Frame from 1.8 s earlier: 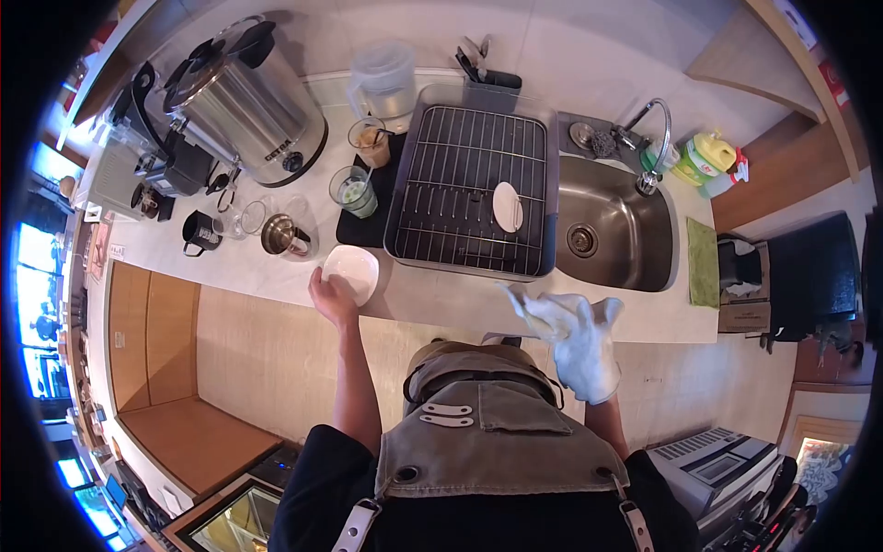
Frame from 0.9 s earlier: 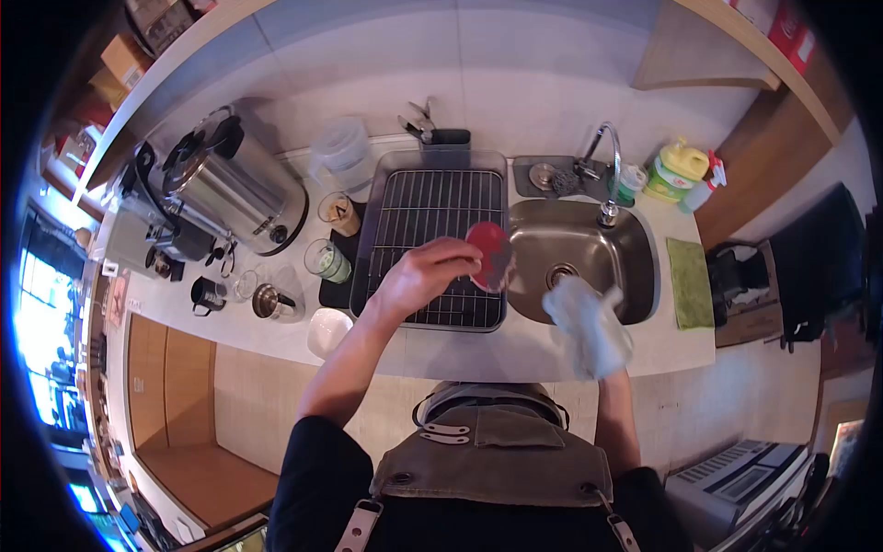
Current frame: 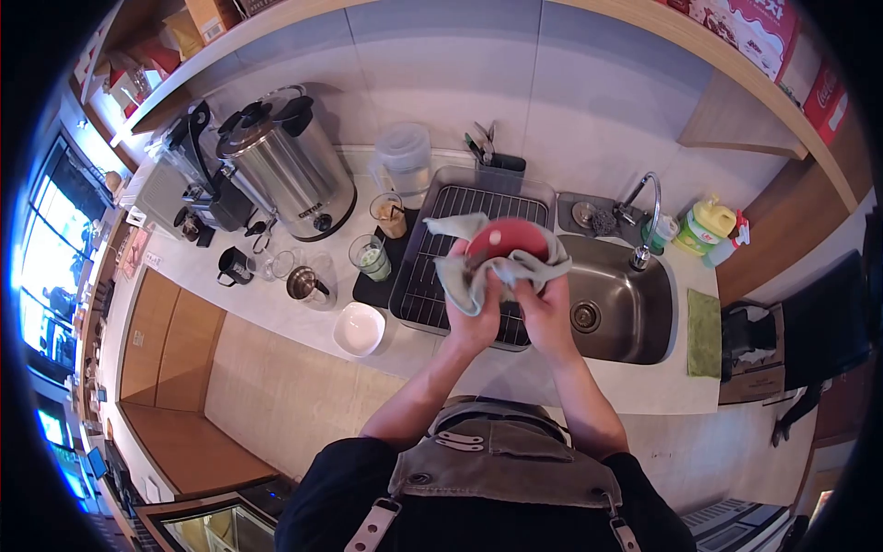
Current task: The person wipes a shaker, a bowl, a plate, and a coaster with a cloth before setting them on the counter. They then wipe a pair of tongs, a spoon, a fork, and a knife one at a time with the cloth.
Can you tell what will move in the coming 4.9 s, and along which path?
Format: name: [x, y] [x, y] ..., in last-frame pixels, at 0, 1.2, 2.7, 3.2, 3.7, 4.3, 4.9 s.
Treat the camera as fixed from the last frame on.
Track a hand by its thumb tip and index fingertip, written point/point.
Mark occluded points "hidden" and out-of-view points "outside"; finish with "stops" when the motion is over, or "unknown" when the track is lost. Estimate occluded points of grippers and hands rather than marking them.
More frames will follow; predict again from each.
pale green cloth: [494, 270] [589, 345] [288, 467] [249, 460] [261, 407] [303, 340] [195, 338]
round red coaster: [506, 244] hidden [346, 449] [322, 410] [301, 372] [278, 302] [210, 323]
left hand: [494, 268]/[487, 245] [610, 359]/[598, 308] [247, 484]/[213, 464] [219, 474]/[199, 447] [216, 441]/[185, 407] [206, 361]/[192, 334] [163, 338]/[169, 326]
right hand: [511, 282]/[522, 242] [579, 369]/[578, 337] [334, 478]/[308, 455] [278, 460]/[264, 432] [294, 399]/[285, 369] [285, 312]/[278, 293] [190, 342]/[193, 323]

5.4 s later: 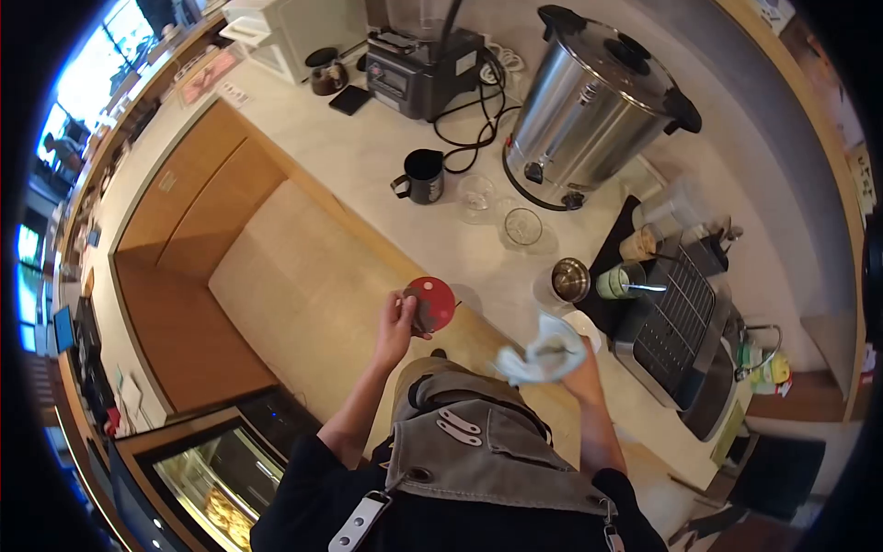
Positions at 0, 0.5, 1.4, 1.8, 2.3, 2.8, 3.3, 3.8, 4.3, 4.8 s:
pale green cloth: [545, 353] [625, 406] [721, 480] [729, 466] [726, 478] [723, 485] [725, 484] [719, 484] [727, 474] [735, 429]
round red coaster: [428, 304] [457, 243] stops
metal fork: hidden hidden hidden hidden hidden hidden hidden hidden [784, 251] [763, 406]
metal spoon: hidden hidden hidden hidden hidden hidden [732, 240] [748, 248] [786, 247] [768, 400]
metal table knife: hidden hidden hidden hidden hidden hidden hidden hidden [779, 259] [758, 412]
left hand: [410, 295]/[413, 293] [547, 346]/[555, 307] [682, 387]/[682, 379] [719, 261]/[714, 244] [736, 235]/[729, 233] [743, 246]/[730, 220] [737, 234]/[736, 216] [755, 232]/[756, 226] [793, 229]/[793, 226] [779, 386]/[780, 385]
right hand: [539, 359]/[541, 341] [624, 407]/[637, 394] [720, 457]/[730, 458] [735, 445]/[746, 445] [734, 456]/[745, 458] [731, 462]/[742, 466] [730, 463]/[743, 467] [724, 463]/[738, 466] [736, 453]/[744, 458] [748, 410]/[744, 397]

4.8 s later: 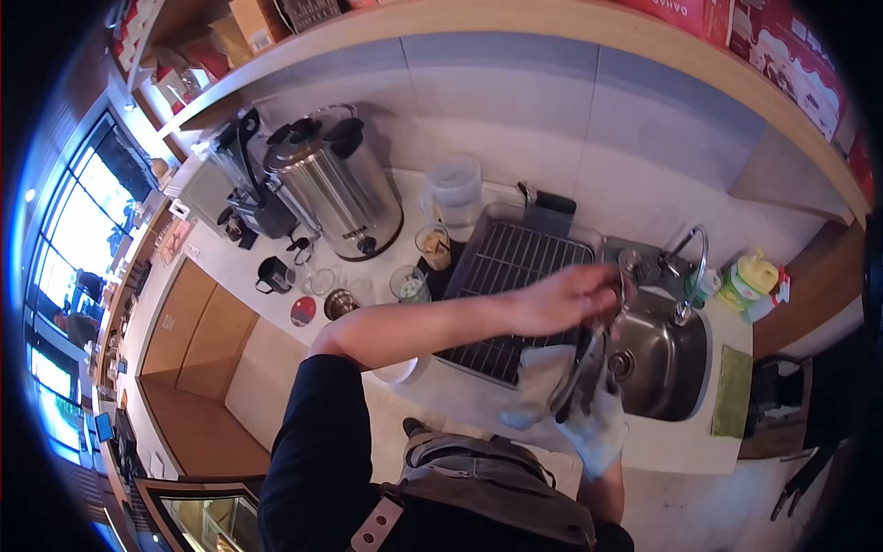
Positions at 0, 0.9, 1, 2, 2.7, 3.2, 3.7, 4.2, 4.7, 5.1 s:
pale green cloth: [577, 400] [551, 405] [537, 408] [552, 333] [549, 332] [549, 311] [568, 299] [567, 301] [540, 346] [557, 361]
metal fork: [596, 345] [561, 291] [549, 292] hidden [525, 320] [516, 325] [507, 324] [497, 323] [486, 322] hidden
metal spoon: [604, 331] [541, 289] [531, 290] hidden [524, 293] [528, 305] [535, 304] [533, 300] [500, 304] [437, 282]
metal table knife: [586, 359] [536, 296] [526, 297] hidden [522, 282] hidden hidden hidden hidden hidden
left hand: [613, 298]/[629, 295] [553, 323]/[565, 326] [540, 324]/[555, 325] [526, 363]/[540, 344] [516, 329]/[520, 339] [510, 329]/[503, 327] [521, 331]/[515, 330] [514, 327]/[509, 325] [486, 339]/[488, 340] [440, 319]/[456, 318]
right hand: [585, 364]/[573, 346] [526, 365]/[526, 357] [513, 376]/[509, 372] [587, 305]/[581, 301] [571, 328]/[560, 308] [553, 290]/[545, 285] [585, 276]/[554, 291] [575, 281]/[568, 278] [565, 330]/[557, 322] [600, 374]/[587, 339]

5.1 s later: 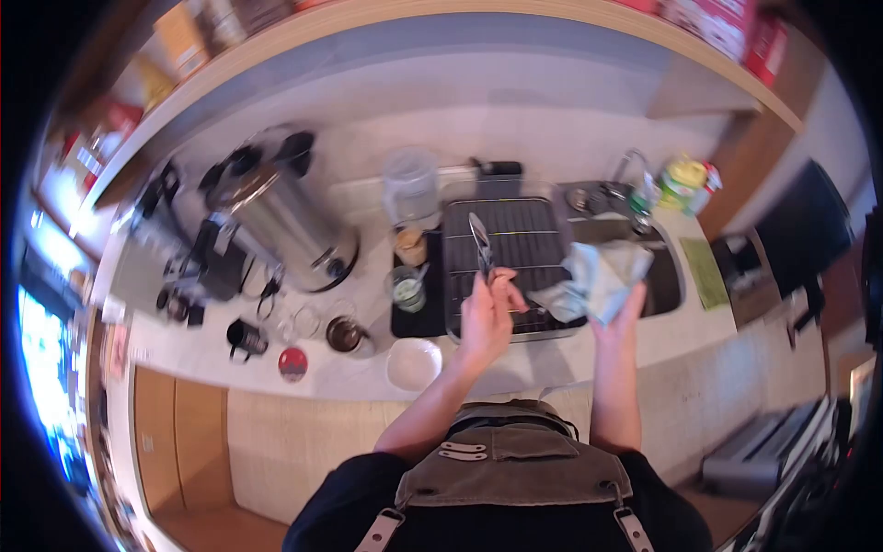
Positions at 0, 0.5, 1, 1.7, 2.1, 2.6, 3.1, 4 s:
pale green cloth: [596, 280] [516, 339] [355, 396] [258, 466] [235, 406] [234, 386] [217, 394] [172, 354]
metal fork: hidden hidden hidden [156, 455] [153, 389] [146, 349] [104, 345] [104, 345]
metal spoon: [483, 248] [367, 328] [278, 423] [205, 503] [185, 450] [174, 379] [171, 362] [167, 377]
metal table knife: hidden hidden hidden [212, 508] [191, 456] [174, 387] [169, 373] [165, 374]
left hand: [504, 280]/[511, 275] [399, 341]/[405, 323] [289, 415]/[291, 402] [214, 504]/[221, 499] [193, 457]/[199, 455] [177, 392]/[182, 392] [168, 374]/[174, 379] [164, 383]/[169, 387]
right hand: [635, 273]/[612, 252] [498, 372]/[543, 342] [357, 400]/[344, 375] [254, 456]/[253, 454] [227, 394]/[229, 396] [230, 374]/[235, 373] [216, 383]/[219, 378] [173, 350]/[172, 341]

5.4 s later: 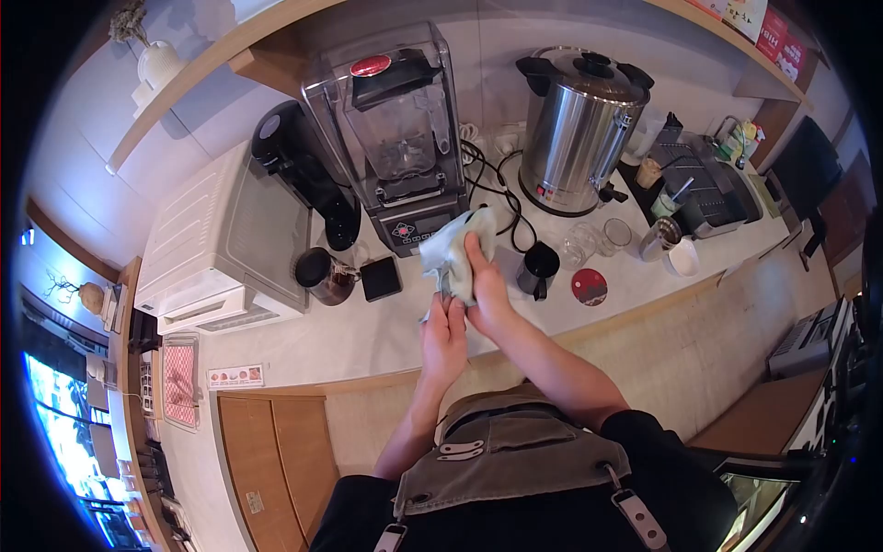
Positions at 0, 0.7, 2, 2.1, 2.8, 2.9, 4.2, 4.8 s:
pale green cloth: [455, 254] [487, 249] [493, 246] [480, 261] [503, 337] [513, 352] [496, 380] [471, 366]
metal spoon: [447, 287] [508, 212] [517, 220] [503, 232] [494, 271] [482, 301] stops
metal table knife: [441, 293] [433, 285] [431, 289] [410, 288] [403, 333] [406, 354] [484, 368] [430, 348]
left hand: [459, 303]/[461, 300] [439, 278]/[450, 276] [430, 269]/[448, 267] [397, 268]/[419, 270] [385, 313]/[398, 317] [388, 330]/[398, 335] [480, 396]/[490, 401] [444, 375]/[448, 375]
right hand: [475, 234]/[456, 240] [496, 244]/[480, 245] [507, 229]/[481, 241] [498, 241]/[474, 249] [499, 330]/[499, 327] [510, 344]/[510, 341] [513, 370]/[501, 377] [487, 361]/[476, 350]

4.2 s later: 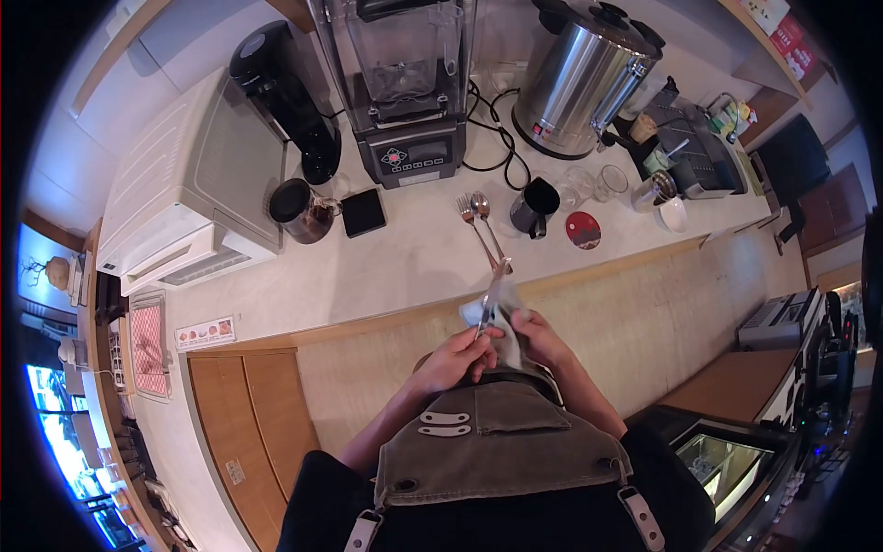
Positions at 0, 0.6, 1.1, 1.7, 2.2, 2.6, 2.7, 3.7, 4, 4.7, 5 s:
pale green cloth: [497, 320] [476, 303] [471, 308] [509, 343] [458, 341] [446, 342] [440, 353] [485, 278] [509, 242] [478, 286] [493, 263]
metal table knife: [488, 306] [430, 283] [435, 268] [467, 265] [426, 256] [437, 256] [438, 255] [484, 255] [472, 271] [481, 255] [472, 273]
left hand: [485, 337]/[495, 343] [447, 314]/[449, 314] [452, 304]/[449, 302] [465, 306]/[458, 299] [434, 289]/[427, 287] [448, 296]/[441, 292] [443, 293]/[435, 289] [463, 297]/[462, 300] [461, 305]/[458, 309] [464, 298]/[461, 297] [466, 298]/[462, 298]
right hand: [516, 310]/[501, 317] [496, 297]/[481, 285] [488, 312]/[490, 284] [526, 319]/[505, 311] [502, 359]/[488, 356] [464, 334]/[458, 305] [449, 349]/[436, 318] [473, 271]/[470, 265] [525, 211]/[517, 210] [470, 280]/[473, 268] [499, 244]/[498, 232]

